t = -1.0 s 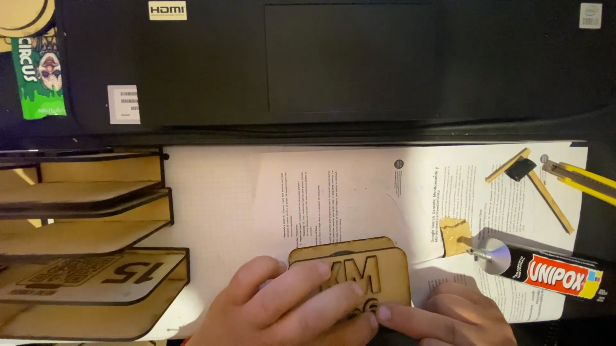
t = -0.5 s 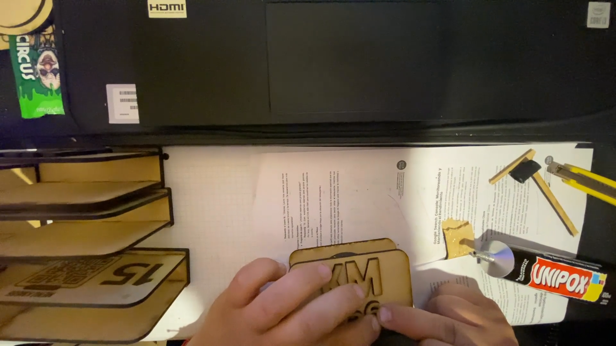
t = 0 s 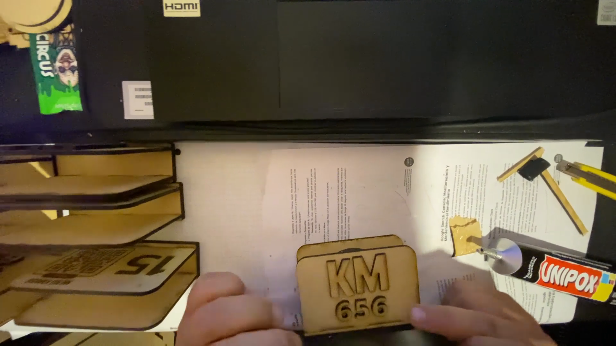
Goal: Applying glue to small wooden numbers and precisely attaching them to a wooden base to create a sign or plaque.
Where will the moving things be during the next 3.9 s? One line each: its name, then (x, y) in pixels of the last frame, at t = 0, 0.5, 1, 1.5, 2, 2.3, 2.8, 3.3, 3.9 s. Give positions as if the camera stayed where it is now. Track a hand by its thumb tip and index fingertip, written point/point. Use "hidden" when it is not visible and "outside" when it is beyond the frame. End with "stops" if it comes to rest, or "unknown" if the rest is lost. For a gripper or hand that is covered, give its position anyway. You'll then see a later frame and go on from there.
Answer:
left hand: (287, 338)/(311, 345) (344, 327)/(350, 322) (346, 322)/(346, 319) (364, 314)/(376, 322) outside/(360, 338) (336, 314)/(343, 336) (381, 336)/(367, 310) (387, 339)/(376, 305) (326, 317)/outside
right hand: outside/(423, 322) (417, 325)/(393, 304) (408, 332)/(382, 311) (431, 330)/(418, 336) (444, 327)/(430, 305) (434, 323)/(410, 304) (409, 326)/(385, 306) (411, 331)/(384, 308) (434, 327)/(406, 297)

